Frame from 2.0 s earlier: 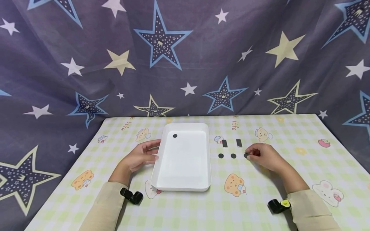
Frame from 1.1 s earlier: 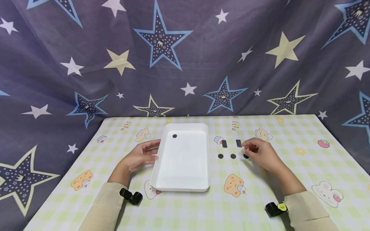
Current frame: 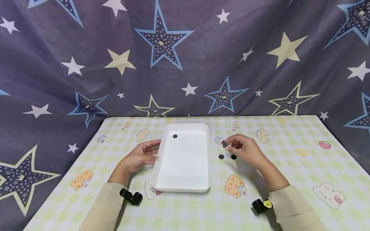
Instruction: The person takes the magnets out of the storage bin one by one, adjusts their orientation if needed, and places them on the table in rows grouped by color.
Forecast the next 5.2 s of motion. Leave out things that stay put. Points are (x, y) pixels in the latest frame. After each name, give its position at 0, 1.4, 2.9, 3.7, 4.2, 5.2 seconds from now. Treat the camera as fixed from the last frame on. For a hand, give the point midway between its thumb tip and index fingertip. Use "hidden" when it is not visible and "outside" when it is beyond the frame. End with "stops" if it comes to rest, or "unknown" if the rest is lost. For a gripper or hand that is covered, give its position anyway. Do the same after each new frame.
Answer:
right hand: (221, 145) (199, 134) (175, 133) (171, 137) (171, 137) (171, 141)

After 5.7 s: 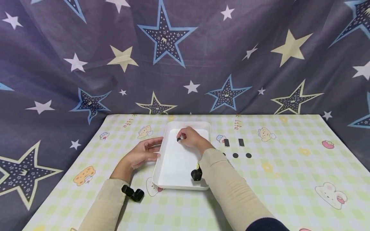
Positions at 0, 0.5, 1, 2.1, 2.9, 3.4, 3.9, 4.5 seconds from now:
round black magnet: (179, 139) (179, 136) (183, 134) (188, 132) (194, 133) (197, 135) (202, 137) (210, 138)
right hand: (174, 139) (175, 137) (179, 135) (183, 134) (189, 135) (191, 136) (196, 137) (204, 139)

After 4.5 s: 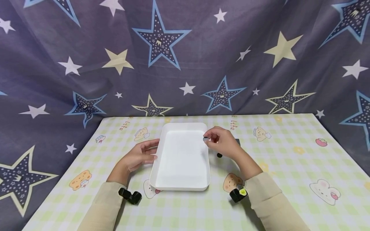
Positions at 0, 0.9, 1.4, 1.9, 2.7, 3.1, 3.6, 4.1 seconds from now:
round black magnet: (206, 139) (224, 139) (232, 140) (239, 141) (250, 145) (252, 147) (254, 152) (256, 153)
right hand: (200, 139) (218, 140) (226, 140) (234, 142) (243, 146) (246, 147) (249, 152) (249, 154)

